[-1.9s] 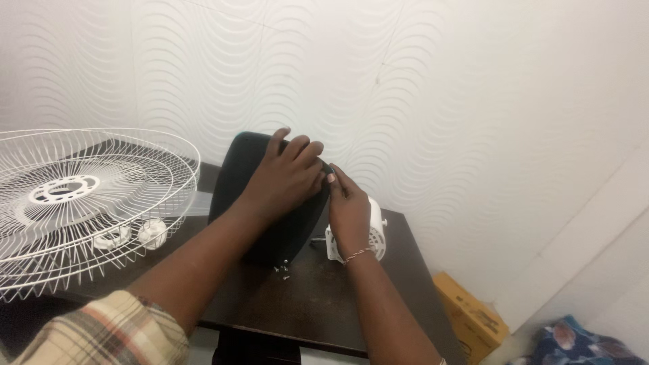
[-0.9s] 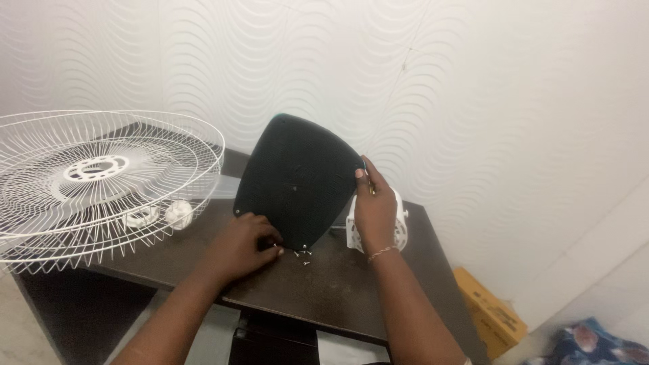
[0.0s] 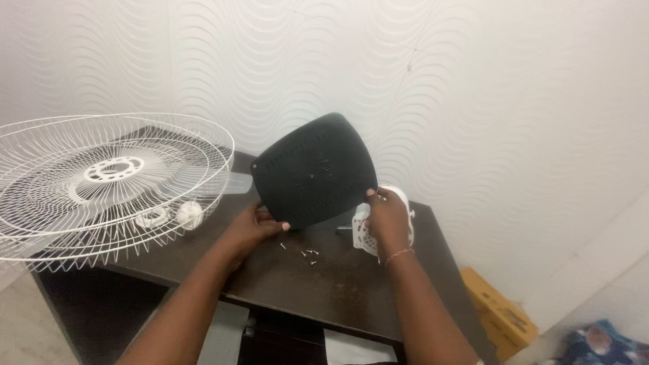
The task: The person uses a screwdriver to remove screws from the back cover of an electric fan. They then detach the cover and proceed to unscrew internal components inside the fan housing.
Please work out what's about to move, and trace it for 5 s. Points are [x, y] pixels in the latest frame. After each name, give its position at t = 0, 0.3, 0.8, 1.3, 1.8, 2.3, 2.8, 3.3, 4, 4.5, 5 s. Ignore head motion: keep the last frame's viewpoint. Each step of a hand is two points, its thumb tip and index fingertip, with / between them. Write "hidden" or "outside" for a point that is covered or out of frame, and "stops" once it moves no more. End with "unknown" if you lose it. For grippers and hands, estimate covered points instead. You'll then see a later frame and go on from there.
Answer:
teal fan base with black cover: [314, 172] [315, 163] [309, 159] [312, 163] [314, 167] [314, 162] [317, 162] [318, 159] [323, 162] stops
yellow screwdriver: [381, 198] [375, 215] [364, 246] [337, 257] [312, 236] [296, 247] [334, 232] [325, 237] stops
small silver screw: [294, 234] [294, 234] [294, 234] [294, 234] [294, 234] [294, 234] [294, 234] [294, 234] [294, 234] [312, 241] [310, 242]
left hand: [287, 226]/[269, 199] [282, 206]/[261, 189] [276, 197]/[271, 189] [274, 197]/[271, 195] [276, 200]/[270, 194] [280, 201]/[263, 193] [295, 209]/[286, 194] [302, 203]/[290, 192] [301, 196]/[299, 193] stops
right hand: [369, 193]/[372, 193] [365, 191]/[370, 188] [358, 195]/[365, 192] [351, 226]/[351, 222] [331, 237]/[334, 236] [322, 236]/[316, 232] [348, 241]/[330, 247] [336, 245]/[326, 238] [331, 244]/[327, 240] stops

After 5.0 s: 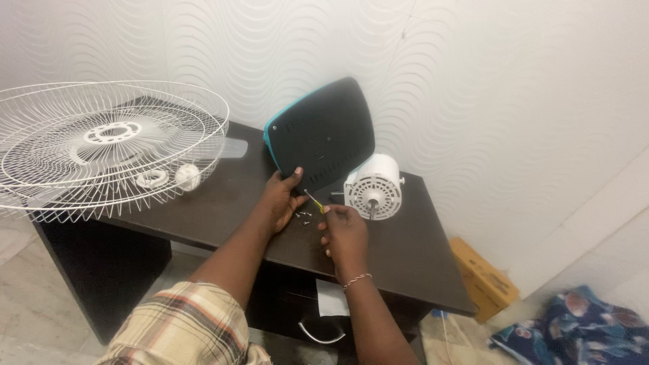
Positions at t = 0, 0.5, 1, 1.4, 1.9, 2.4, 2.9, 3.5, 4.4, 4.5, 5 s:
yellow screwdriver: [319, 206] [324, 207] [335, 199] [333, 194] [327, 195] [318, 202] [317, 198] [326, 201] [321, 194] [321, 196] [316, 200]
left hand: [299, 167]/[296, 169] [299, 167]/[293, 170] [298, 168]/[295, 168] [298, 168]/[291, 168] [295, 168]/[286, 168] [294, 168]/[288, 167] [293, 169]/[283, 171] [294, 170]/[289, 170] stops
right hand: [325, 209]/[326, 209] [323, 209]/[329, 204] [323, 191]/[334, 194] [322, 193]/[331, 189] [316, 191]/[324, 190] [326, 197]/[318, 217] [317, 204]/[324, 204] [317, 191]/[321, 195] [317, 200]/[325, 190] [315, 198]/[322, 192] [310, 205]/[314, 189]

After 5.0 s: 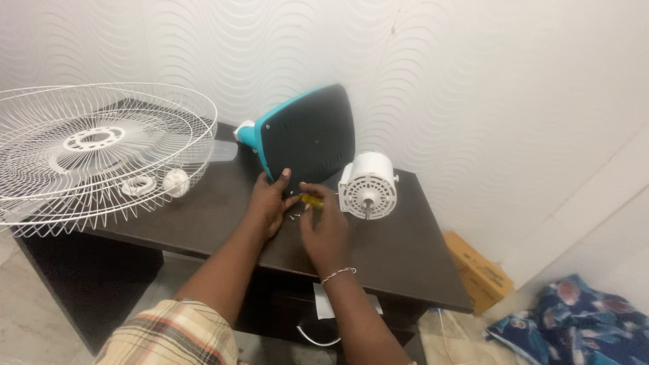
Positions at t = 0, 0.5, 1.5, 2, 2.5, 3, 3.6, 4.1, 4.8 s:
teal fan base with black cover: [302, 139] [303, 139] [302, 139] [304, 138] [304, 137] [303, 141] [302, 144] [309, 156] [308, 158]
yellow screwdriver: [310, 200] [310, 198] [327, 198] [305, 199] [307, 199] [315, 200] [326, 199] [327, 193] [355, 153]
small silver screw: [291, 193] [291, 192] [307, 195] stops
left hand: [287, 168]/[282, 168] [286, 168]/[281, 170] [286, 169]/[278, 172] [288, 170]/[281, 170] [289, 171]/[281, 173] [287, 170]/[281, 172] [275, 164]/[281, 166] [283, 169]/[293, 180] [309, 189]/[284, 173]
right hand: [304, 205]/[307, 188] [305, 204]/[310, 187] [315, 192]/[322, 192] [295, 196]/[301, 196] [295, 197]/[303, 196] [307, 198]/[315, 197] [317, 199]/[323, 206] [321, 183]/[323, 187] [365, 146]/[361, 147]

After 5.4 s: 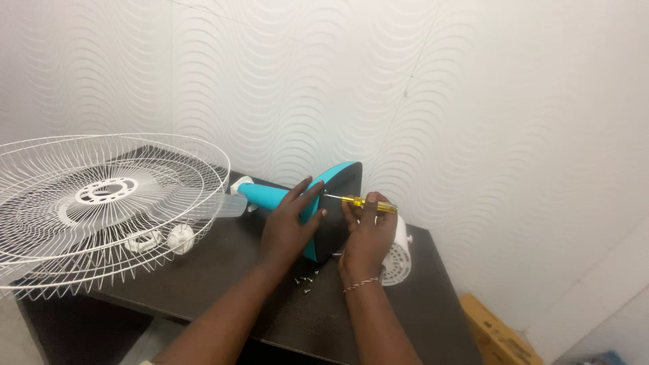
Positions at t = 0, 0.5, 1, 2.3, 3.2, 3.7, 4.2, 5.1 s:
yellow screwdriver: [362, 203] [362, 203] [361, 203] [346, 206] [335, 201] [352, 201] [348, 208] [350, 208]
right hand: [374, 194]/[373, 194] [374, 197]/[374, 198] [374, 197]/[372, 198] [360, 211]/[353, 211] [343, 206]/[334, 195] [345, 199]/[353, 201] [344, 210]/[353, 205] [348, 208]/[362, 204]

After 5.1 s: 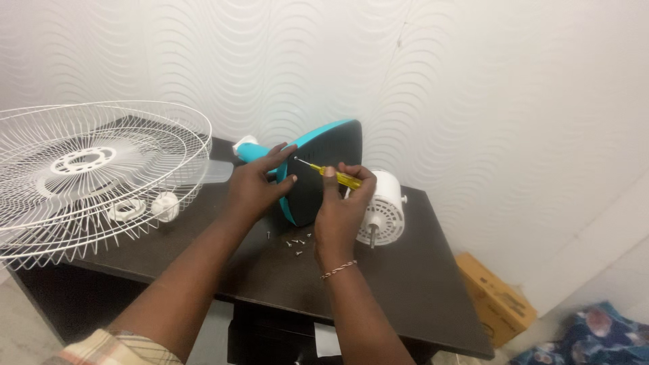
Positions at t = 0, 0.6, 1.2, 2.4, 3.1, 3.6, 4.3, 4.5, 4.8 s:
yellow screwdriver: [331, 173] [330, 169] [329, 167] [340, 217] [338, 221] [334, 224] stops
left hand: [295, 180]/[294, 143] [294, 180]/[293, 145] [298, 169]/[292, 146] [287, 162]/[286, 157] [289, 166]/[293, 154] [282, 162]/[282, 157] [280, 166]/[279, 168] [283, 161]/[281, 158] [287, 168]/[292, 159]
right hand: [328, 173]/[344, 169] [333, 164]/[341, 162] [332, 167]/[348, 154] [345, 219]/[349, 210] [342, 220]/[344, 213] [339, 223]/[342, 216] stops

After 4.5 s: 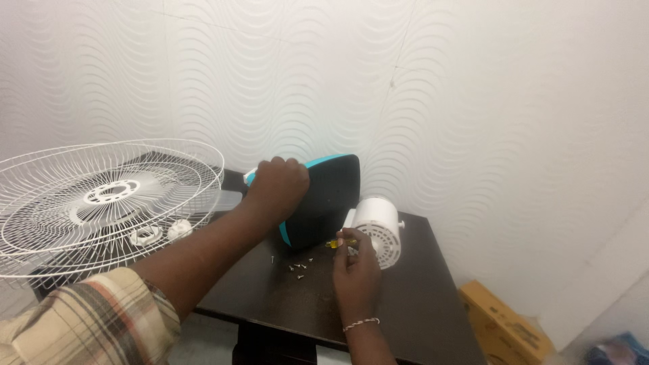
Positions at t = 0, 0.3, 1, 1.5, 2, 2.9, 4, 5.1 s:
yellow screwdriver: [338, 243] [337, 244] [333, 246] [332, 244] [332, 275] [318, 274] [316, 271] [315, 279]
small silver screw: hidden hidden hidden [276, 244] [280, 260] stops
left hand: [290, 185]/[288, 182] [293, 191]/[298, 182] [293, 185]/[291, 183] [276, 245]/[270, 241] [272, 257]/[274, 247] [275, 254]/[272, 245] [284, 189]/[293, 169] [291, 190]/[296, 171]
right hand: [340, 242]/[344, 236] [339, 241]/[343, 235] [335, 242]/[341, 236] [333, 245]/[338, 238] [329, 283]/[332, 266] [312, 281]/[317, 265] [325, 266]/[326, 269] [300, 218]/[311, 195]

